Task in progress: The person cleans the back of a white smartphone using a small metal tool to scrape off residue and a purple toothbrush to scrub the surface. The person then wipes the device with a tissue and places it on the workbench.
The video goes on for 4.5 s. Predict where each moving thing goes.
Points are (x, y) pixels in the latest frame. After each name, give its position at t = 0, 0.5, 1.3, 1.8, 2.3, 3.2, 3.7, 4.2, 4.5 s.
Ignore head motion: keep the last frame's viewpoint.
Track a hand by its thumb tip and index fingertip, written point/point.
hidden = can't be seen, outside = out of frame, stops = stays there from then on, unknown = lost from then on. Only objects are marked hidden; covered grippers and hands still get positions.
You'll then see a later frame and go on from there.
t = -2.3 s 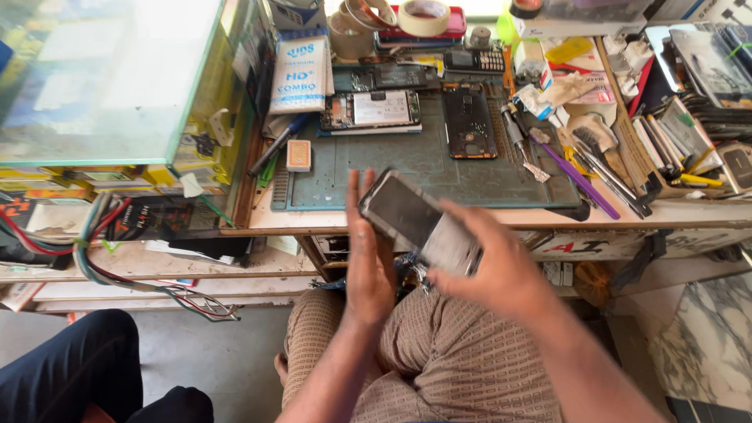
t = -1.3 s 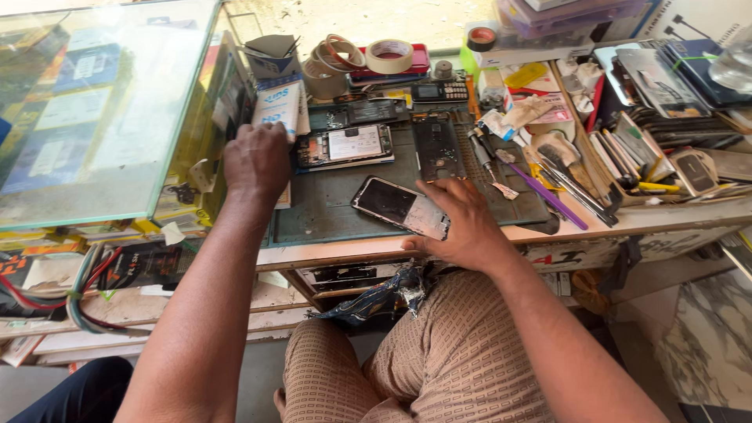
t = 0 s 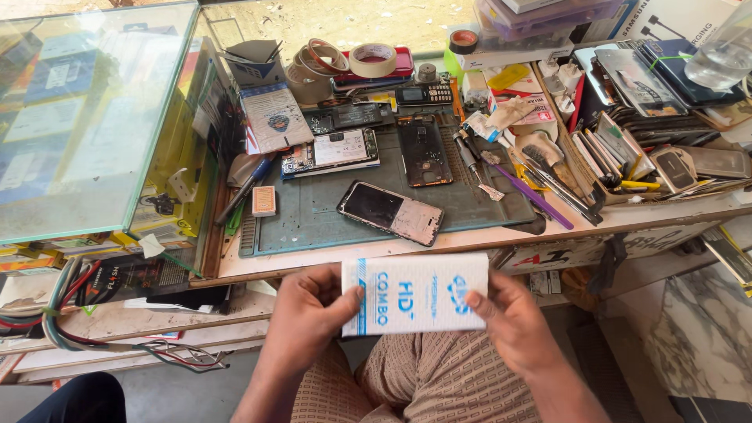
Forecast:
white HD+ Combo packet: (415, 294) (397, 312) (295, 232) (283, 54) (283, 124) stops
replacement phone screen with flex cable: hidden hidden (434, 327) (465, 326) (465, 310) (485, 311) (523, 341) (530, 331) (528, 332)
left hand: (363, 290)/(369, 280) (412, 327)/(377, 250) (275, 213)/(286, 158) (270, 69)/(273, 49) (313, 141)/(315, 106) (433, 334)/(441, 312) (455, 378)/(459, 324) (380, 239)/(346, 196) (359, 239)/(353, 173)
right hand: (469, 296)/(454, 282) (448, 330)/(427, 320) (471, 339)/(459, 330) (503, 340)/(491, 333) (506, 327)/(499, 322) (538, 324)/(509, 289) (557, 355)/(514, 286) (564, 344)/(524, 281) (560, 340)/(520, 284)

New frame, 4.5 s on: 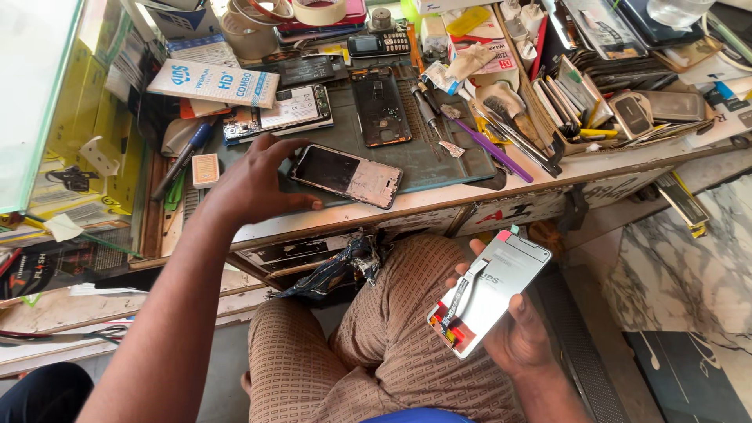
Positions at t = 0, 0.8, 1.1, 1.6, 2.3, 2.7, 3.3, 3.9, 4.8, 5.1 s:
black and silver phone frame: (345, 176) (344, 177) (344, 169) (334, 267) (343, 293) (349, 297) (363, 306) (363, 306) (361, 310) (358, 312)
replacement phone screen with flex cable: (489, 293) (486, 297) (487, 299) (528, 274) (494, 289) (490, 292) (430, 293) (396, 302) (383, 311) (382, 312)
left hand: (315, 210)/(304, 140) (310, 198)/(302, 137) (327, 193)/(303, 129) (321, 300)/(291, 217) (335, 325)/(313, 236) (347, 333)/(323, 239) (364, 342)/(344, 246) (371, 338)/(357, 248) (374, 334)/(360, 251) (372, 337)/(362, 255)
right hand: (518, 298)/(482, 245) (511, 304)/(472, 251) (514, 305)/(477, 254) (529, 311)/(521, 221) (491, 349)/(492, 244) (488, 352)/(477, 256) (426, 346)/(419, 244) (397, 342)/(395, 252) (376, 356)/(382, 269) (378, 360)/(384, 273)

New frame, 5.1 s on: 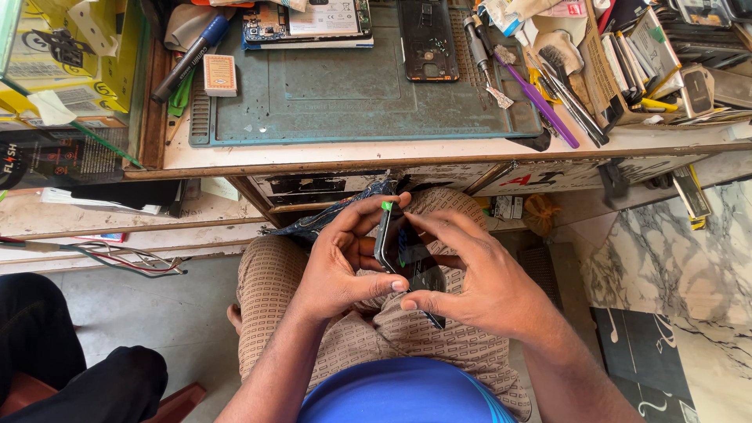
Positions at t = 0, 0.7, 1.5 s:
black and silver phone frame: (391, 257) (393, 266) (370, 250)
replacement phone screen with flex cable: (412, 261) (402, 257) (375, 240)
left hand: (403, 286)/(394, 197) (388, 265)/(380, 193) (324, 214)/(348, 190)
right hand: (404, 309)/(415, 220) (394, 303)/(407, 219) (427, 273)/(420, 236)

